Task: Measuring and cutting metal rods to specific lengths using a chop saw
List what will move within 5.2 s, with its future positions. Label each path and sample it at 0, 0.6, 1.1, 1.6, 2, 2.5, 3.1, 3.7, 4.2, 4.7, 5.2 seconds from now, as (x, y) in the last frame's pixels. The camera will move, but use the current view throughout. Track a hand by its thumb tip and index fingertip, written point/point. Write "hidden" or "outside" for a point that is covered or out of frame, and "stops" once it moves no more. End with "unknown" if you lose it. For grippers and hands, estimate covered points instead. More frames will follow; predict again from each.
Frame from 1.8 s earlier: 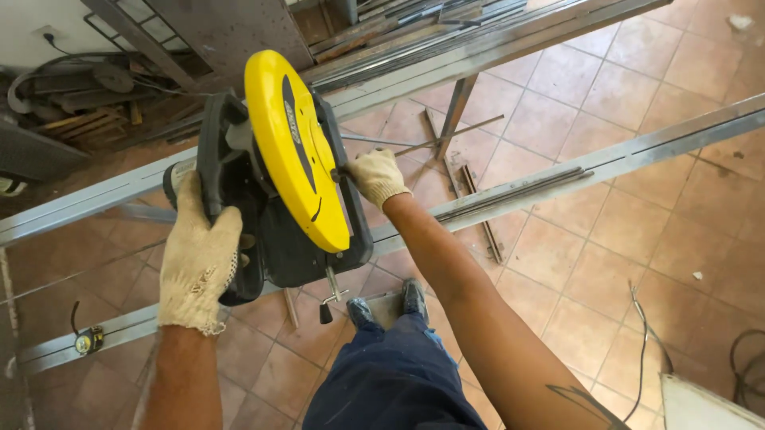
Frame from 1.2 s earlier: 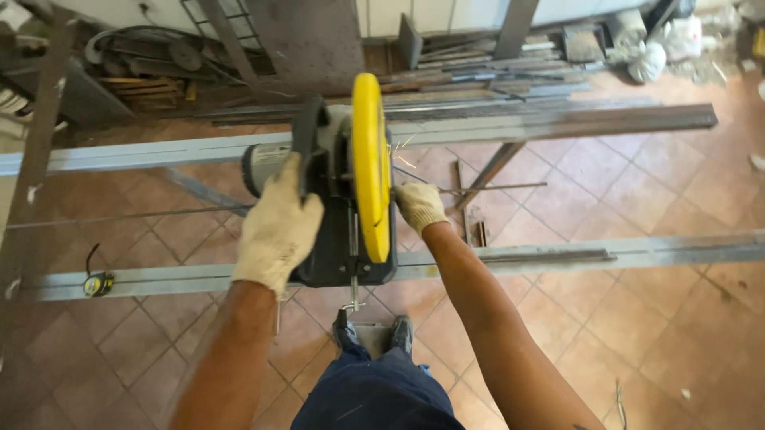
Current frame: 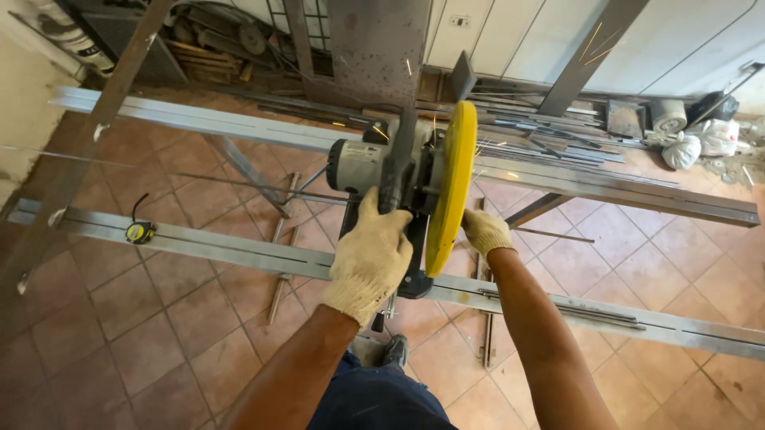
yellow and black chop saw: (404, 185) (396, 183) (399, 184) (402, 184) (402, 184) (402, 184) (403, 184) (425, 188) (428, 188) (439, 188) (440, 187)
long thin metal rod: (296, 193) (294, 192) (302, 195) (305, 196) (305, 196) (305, 196) (304, 196) (318, 195) (320, 193) stops

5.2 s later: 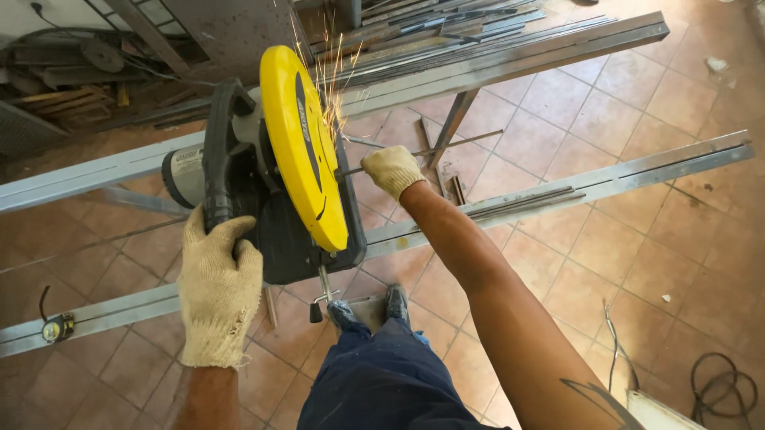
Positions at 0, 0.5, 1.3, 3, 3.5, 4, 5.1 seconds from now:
right hand: (377, 170)/(379, 174) (376, 171)/(375, 173) (376, 172)/(374, 174) (332, 286)/(314, 297) (385, 178)/(386, 170) (382, 172)/(394, 168) (385, 167)/(394, 166)

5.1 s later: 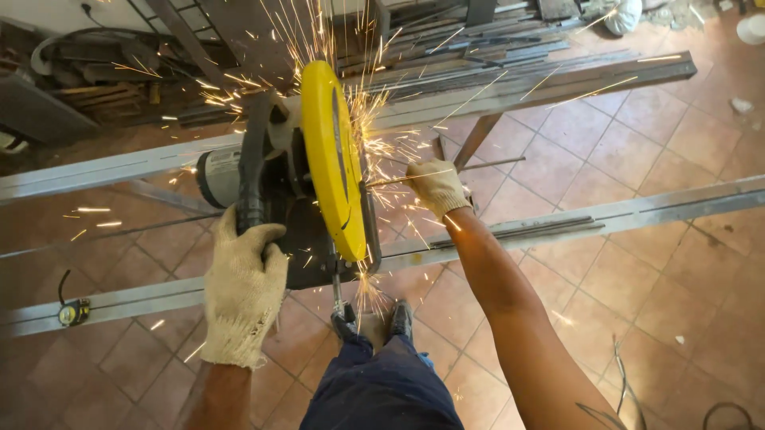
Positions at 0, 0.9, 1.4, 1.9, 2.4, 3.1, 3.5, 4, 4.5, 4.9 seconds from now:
long thin metal rod: (191, 219) (184, 222) (186, 220) (186, 220) (185, 220) (184, 220) (184, 221) (183, 221) (184, 219) (49, 240)
left hand: (274, 247)/(284, 229) (275, 253)/(290, 237) (278, 253)/(290, 238) (277, 255)/(290, 239) (276, 250)/(290, 234) (267, 248)/(262, 202) (268, 249)/(262, 202) (267, 247)/(263, 203) (268, 248)/(263, 202) (272, 255)/(269, 212)

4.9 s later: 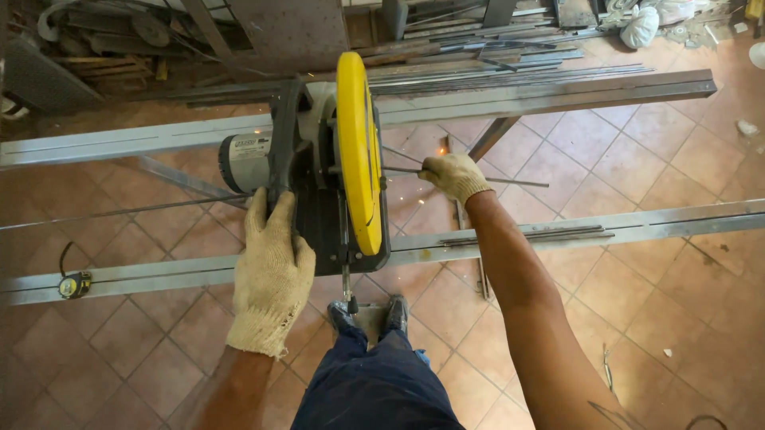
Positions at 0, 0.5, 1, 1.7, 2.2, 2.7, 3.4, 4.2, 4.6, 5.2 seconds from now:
yellow and black chop saw: (319, 167) (321, 147) (296, 113) (309, 90) (297, 82) (304, 83) stops
short thin metal rod: (466, 177) (476, 213) (431, 273) (370, 269) (357, 252) (357, 245) (351, 241) (339, 248) (367, 243) (335, 272)
left hand: (296, 240)/(295, 197) (284, 183)/(301, 178) (218, 30)/(210, 60) outside outside (271, 122)/(279, 123) (361, 171)/(367, 169) (356, 175)/(359, 179) (304, 266)/(318, 273) (326, 186)/(342, 184)
right hand: (422, 174)/(425, 171) (448, 189)/(452, 192) (417, 256)/(417, 267) (349, 240)/(366, 233) (341, 219)/(359, 217) (342, 203)/(362, 206) (337, 195)/(352, 200) (330, 216)/(334, 221) (343, 219)/(348, 213) (334, 277)/(359, 251)

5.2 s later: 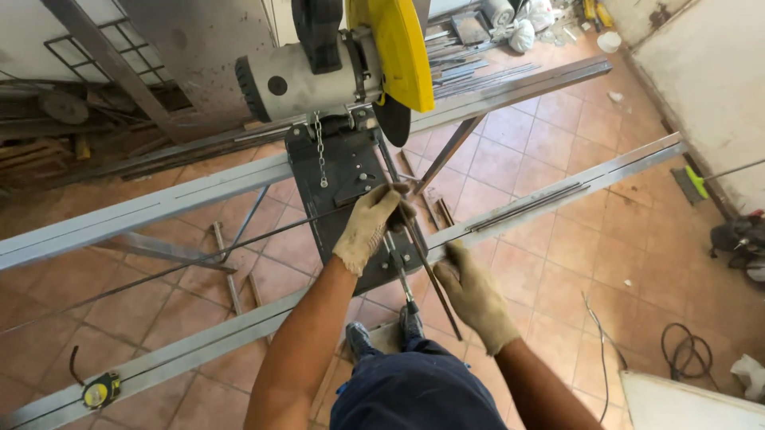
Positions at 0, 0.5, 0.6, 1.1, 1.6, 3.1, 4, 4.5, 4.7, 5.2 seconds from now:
yellow and black chop saw: (344, 110) (344, 110) (344, 110) (344, 110) (344, 110) (340, 110) (337, 124) stops
short thin metal rod: (427, 265) (410, 242) (409, 246) (414, 247) (412, 247) (440, 256) (400, 231) (407, 229) (432, 218) (520, 208)
left hand: (398, 191)/(408, 187) (411, 192)/(416, 189) (413, 195)/(416, 193) (415, 196)/(419, 198) (418, 200)/(413, 206) outside (326, 226)/(315, 230) (325, 238)/(316, 238) (326, 229)/(312, 232) (460, 227)/(456, 226)
right hand: (434, 267)/(443, 240) (409, 260)/(405, 255) (408, 260)/(405, 258) (415, 257)/(406, 262) (408, 258)/(406, 262) (449, 274)/(449, 264) (411, 240)/(410, 232) (422, 240)/(420, 233) (452, 231)/(446, 224) (519, 210)/(519, 204)

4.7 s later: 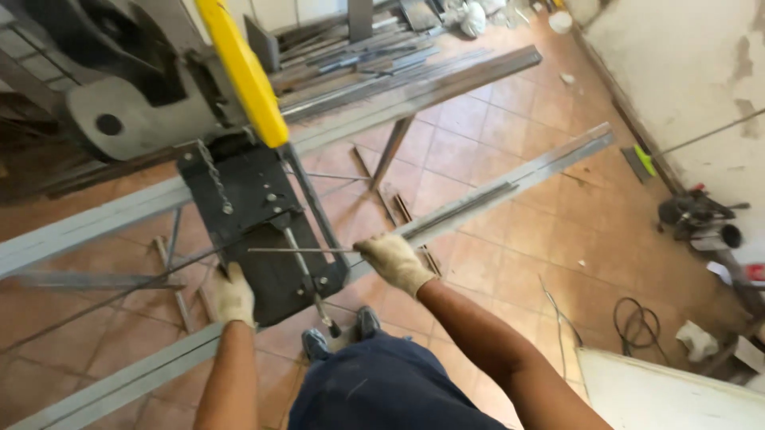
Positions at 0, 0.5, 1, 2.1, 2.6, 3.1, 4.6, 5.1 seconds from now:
long thin metal rod: (137, 287) (137, 287) (137, 287) (137, 287) (137, 287) (137, 287) (137, 287) (87, 318)
short thin metal rod: (335, 251) (430, 230) (448, 215) (448, 208) (443, 214) (441, 224) stops
left hand: (230, 268)/(218, 270) (371, 255)/(368, 253) (401, 235)/(395, 238) (404, 236)/(403, 236) (405, 244)/(405, 241) (289, 311)/(273, 298) (276, 277)/(273, 270) (184, 279)/(179, 275)
right hand: (362, 260)/(356, 252) (436, 229)/(435, 222) (456, 204)/(453, 206) (486, 186)/(494, 186) (452, 189)/(466, 173) (336, 314)/(330, 302) (339, 320)/(342, 317) (299, 240)/(297, 208)

